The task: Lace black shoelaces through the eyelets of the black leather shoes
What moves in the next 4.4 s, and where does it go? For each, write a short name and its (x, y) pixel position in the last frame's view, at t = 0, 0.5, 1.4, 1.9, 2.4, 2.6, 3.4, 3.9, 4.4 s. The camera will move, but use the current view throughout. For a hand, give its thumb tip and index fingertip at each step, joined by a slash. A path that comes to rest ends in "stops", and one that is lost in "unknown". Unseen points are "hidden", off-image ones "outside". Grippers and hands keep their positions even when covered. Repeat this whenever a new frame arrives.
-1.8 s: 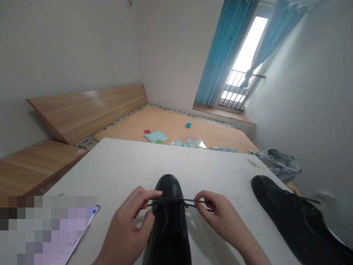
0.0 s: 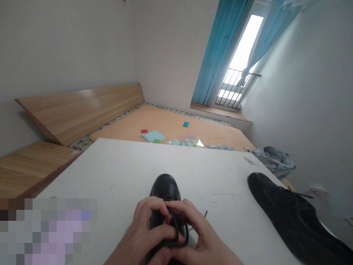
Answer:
black leather shoe: (165, 213) (169, 225) (166, 222) (165, 220) (165, 218) (167, 231) (145, 249) (146, 251) (148, 252)
black shoelace: (180, 230) (222, 206) (202, 221) stops
black insole: hidden hidden hidden hidden hidden outside (161, 232) (164, 230) (163, 224)
left hand: (169, 246)/(181, 241) (154, 252)/(178, 211) (157, 224)/(167, 203) (158, 224)/(170, 212) (158, 223)/(171, 211) (160, 226)/(170, 212) (147, 210)/(147, 233) (143, 203)/(148, 227) (149, 209)/(154, 229)
right hand: (166, 256)/(163, 210) (236, 183)/(238, 200) outside unknown

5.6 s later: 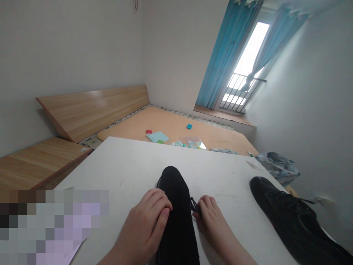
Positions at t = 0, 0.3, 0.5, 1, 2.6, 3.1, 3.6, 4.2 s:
black leather shoe: (161, 243) (161, 230) (159, 237) (159, 237) (157, 256) (180, 253) (140, 181) (120, 145)
black shoelace: (196, 208) (221, 190) (241, 186) (175, 210) (170, 229) (182, 229) (141, 164) (124, 136)
black insole: (178, 215) (179, 218) (179, 218) (179, 218) (181, 221) (192, 216) (148, 161) (124, 132)
left hand: (167, 208)/(173, 215) (162, 200)/(169, 196) (163, 202)/(168, 191) (162, 204)/(162, 209) (164, 216)/(172, 216) (167, 218)/(174, 200) (160, 215)/(169, 199) (160, 218)/(173, 206)
right hand: (198, 212)/(196, 213) (216, 186)/(213, 198) (226, 183)/(218, 192) (194, 241)/(183, 196) unknown

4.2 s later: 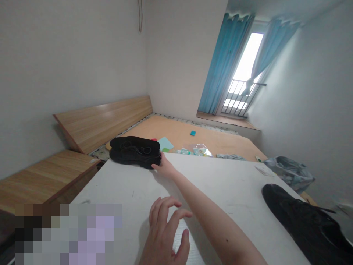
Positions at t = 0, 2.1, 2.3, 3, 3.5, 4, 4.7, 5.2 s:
black leather shoe: (304, 225) (192, 232) (193, 232) (188, 220) (189, 220) (192, 223) (190, 226) (193, 229)
black shoelace: (307, 209) (193, 217) (189, 214) (188, 217) (190, 217) (190, 216) (191, 227) (190, 221)
left hand: (177, 231)/(189, 218) (184, 229)/(185, 232) (184, 219)/(185, 231) (157, 192)/(157, 208) (186, 233)/(191, 222) (176, 230)/(190, 224) (173, 208)/(168, 238) (190, 229)/(190, 226)
right hand: (152, 163)/(154, 155) outside (199, 209)/(192, 207) (235, 179)/(237, 186) (200, 240)/(194, 219) (209, 231)/(198, 227) (251, 210)/(257, 240) (200, 217)/(198, 225)

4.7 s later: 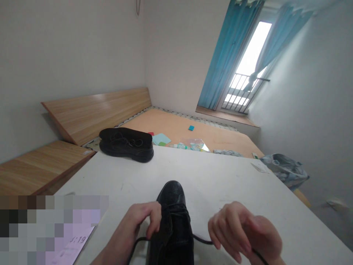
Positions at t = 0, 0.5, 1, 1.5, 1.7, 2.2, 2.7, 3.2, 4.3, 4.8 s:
black leather shoe: (172, 225) (177, 227) (171, 231) (171, 231) (174, 232) (172, 233) (172, 233) (173, 234) (172, 236) (172, 237)
black shoelace: (178, 223) (178, 217) (177, 214) (175, 217) (178, 215) (179, 212) (180, 217) (178, 217) (194, 211) (221, 223)
left hand: (155, 205)/(147, 237) (174, 226)/(175, 223) (138, 191)/(129, 223) (168, 207)/(167, 219) (169, 215)/(173, 215) (156, 199)/(156, 220) (145, 207)/(150, 202) (170, 215)/(173, 214) (154, 209)/(151, 221) (158, 204)/(157, 209)
right hand: (241, 211)/(244, 245) (187, 215)/(182, 223) (209, 183)/(217, 202) (185, 252)/(177, 250) (187, 212)/(183, 215) (198, 184)/(200, 202) (238, 239)/(233, 256) (182, 206)/(183, 213) (233, 211)/(240, 224) (258, 188)/(260, 208)

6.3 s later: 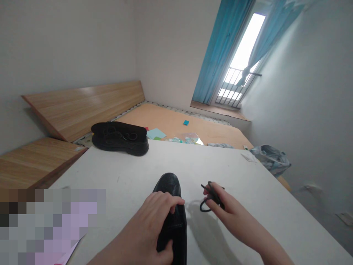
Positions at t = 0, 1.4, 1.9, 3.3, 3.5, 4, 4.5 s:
black leather shoe: (173, 222) (166, 219) (166, 231) (148, 241) (147, 243) (149, 250) (147, 245)
black shoelace: (210, 197) (202, 214) (202, 214) (202, 214) (202, 214) (199, 214) (228, 168)
black insole: hidden hidden (231, 171) (170, 219) (170, 222) (173, 222) (171, 226)
left hand: (163, 240)/(184, 210) (162, 213)/(174, 210) (161, 211)/(166, 228) (158, 194)/(154, 214) (161, 197)/(158, 213) (163, 215)/(167, 219) (156, 198)/(160, 205)
right hand: (205, 202)/(201, 192) (162, 245)/(157, 238) (266, 174)/(253, 166) (190, 244)/(159, 238) (206, 223)/(186, 189) (206, 216)/(201, 215) (234, 165)/(224, 190)

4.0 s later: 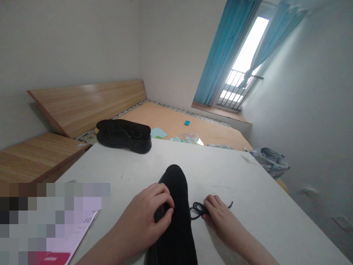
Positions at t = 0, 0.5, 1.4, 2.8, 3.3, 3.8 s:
black leather shoe: (156, 239) (152, 242) (153, 234) (170, 223) (115, 164) (101, 152)
black shoelace: (201, 210) (238, 162) (166, 209) (174, 208) (117, 154) (106, 142)
black insole: (178, 215) (176, 218) (175, 201) (182, 192) (120, 145) (101, 134)
left hand: (169, 209)/(172, 212) (162, 192)/(166, 199) (168, 195)/(162, 208) (160, 194)/(169, 197) (158, 202)/(171, 208) (158, 201)/(170, 205)
right hand: (207, 213)/(203, 212) (240, 161)/(231, 183) (165, 246)/(157, 225) (193, 225)/(200, 201) (143, 173)/(150, 158) (130, 158)/(137, 146)

